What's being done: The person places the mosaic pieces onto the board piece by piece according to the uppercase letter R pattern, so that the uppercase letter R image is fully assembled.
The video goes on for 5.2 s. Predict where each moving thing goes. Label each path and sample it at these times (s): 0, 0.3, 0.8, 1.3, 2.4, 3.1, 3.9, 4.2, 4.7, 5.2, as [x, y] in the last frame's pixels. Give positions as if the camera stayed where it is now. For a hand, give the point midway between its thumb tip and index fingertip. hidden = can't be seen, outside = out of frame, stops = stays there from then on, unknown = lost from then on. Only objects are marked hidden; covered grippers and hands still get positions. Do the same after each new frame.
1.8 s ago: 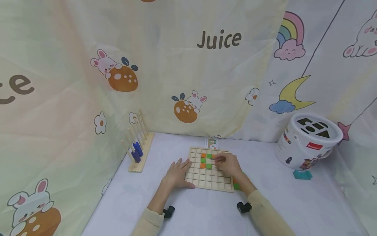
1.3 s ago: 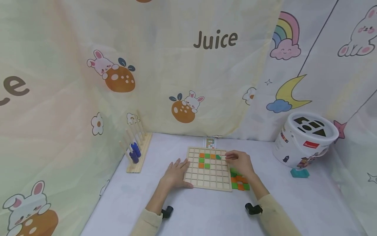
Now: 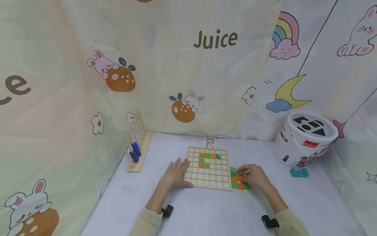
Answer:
orange square tile: [239, 178] [239, 178] [239, 178] [232, 167] [213, 166] stops
dark green quarter-circle tile: [234, 174] [234, 174] [234, 174] [234, 174] [234, 174] [234, 174] [234, 174] [234, 175] [232, 174] [227, 169]
right hand: [241, 178] [240, 179] [241, 177] [234, 163] [214, 162] [221, 162] [234, 174] [234, 175] [233, 172] [229, 164]

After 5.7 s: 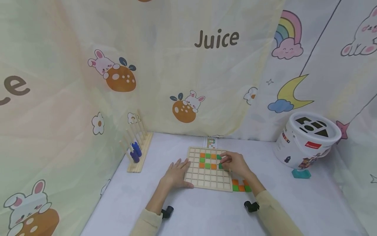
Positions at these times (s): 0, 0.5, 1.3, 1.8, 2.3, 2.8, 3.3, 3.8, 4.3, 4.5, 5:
green square tile: hidden hidden hidden [234, 170] [234, 169] [232, 164] [226, 162] [220, 161] stops
right hand: [223, 161] [220, 163] [224, 162] [235, 165] [236, 169] [235, 161] [228, 158] [222, 158] [223, 160] [226, 159] [236, 161]

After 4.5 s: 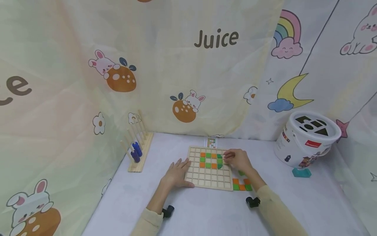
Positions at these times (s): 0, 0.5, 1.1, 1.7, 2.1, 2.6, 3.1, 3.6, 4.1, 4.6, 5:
green square tile: [242, 172] [242, 172] [242, 172] [238, 171] [233, 167] [224, 165] [212, 166] [205, 168] [201, 170] stops
right hand: [226, 158] [237, 160] [243, 171] [241, 167] [237, 163] [227, 161] [216, 161] [207, 164] [204, 167] [206, 166] [217, 162]

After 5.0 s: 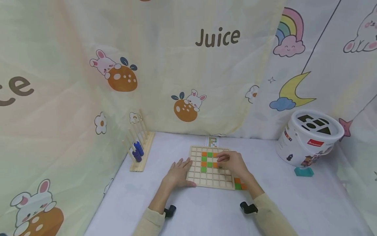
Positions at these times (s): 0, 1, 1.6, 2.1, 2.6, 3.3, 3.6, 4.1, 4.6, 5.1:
orange square tile: [237, 180] [237, 180] [230, 172] [214, 169] [209, 170] stops
right hand: [219, 161] [237, 180] [230, 168] [216, 164] [211, 166] [218, 164] [228, 163] [245, 170] [253, 179] [251, 177]

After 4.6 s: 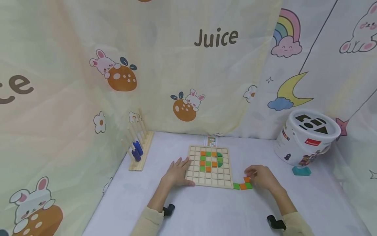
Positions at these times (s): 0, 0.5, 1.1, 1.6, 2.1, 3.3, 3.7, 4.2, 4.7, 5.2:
orange square tile: [247, 180] [247, 179] [231, 174] [218, 172] [206, 174] [202, 174] stops
green square tile: [237, 186] [237, 186] [237, 186] [237, 186] [237, 186] [237, 186] [237, 186] [236, 186] [236, 186] [226, 177]
right hand: [251, 178] [249, 176] [233, 170] [220, 169] [208, 171] [216, 169] [232, 171] [237, 187] [237, 184] [228, 175]

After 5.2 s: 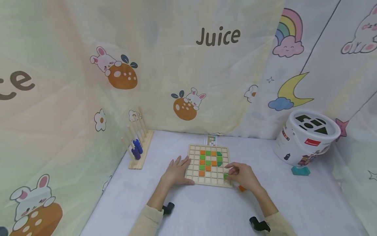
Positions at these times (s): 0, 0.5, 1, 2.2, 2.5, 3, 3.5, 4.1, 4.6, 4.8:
green square tile: [226, 176] [209, 175] [202, 178] stops
green square tile: [249, 186] [249, 186] [249, 186] [249, 186] [249, 186] [249, 187] [246, 186] [233, 177] [223, 175] [218, 175]
right hand: [228, 174] [212, 172] [204, 175] [238, 169] [246, 176] [252, 187] [249, 185] [236, 174] [225, 171] [221, 171]

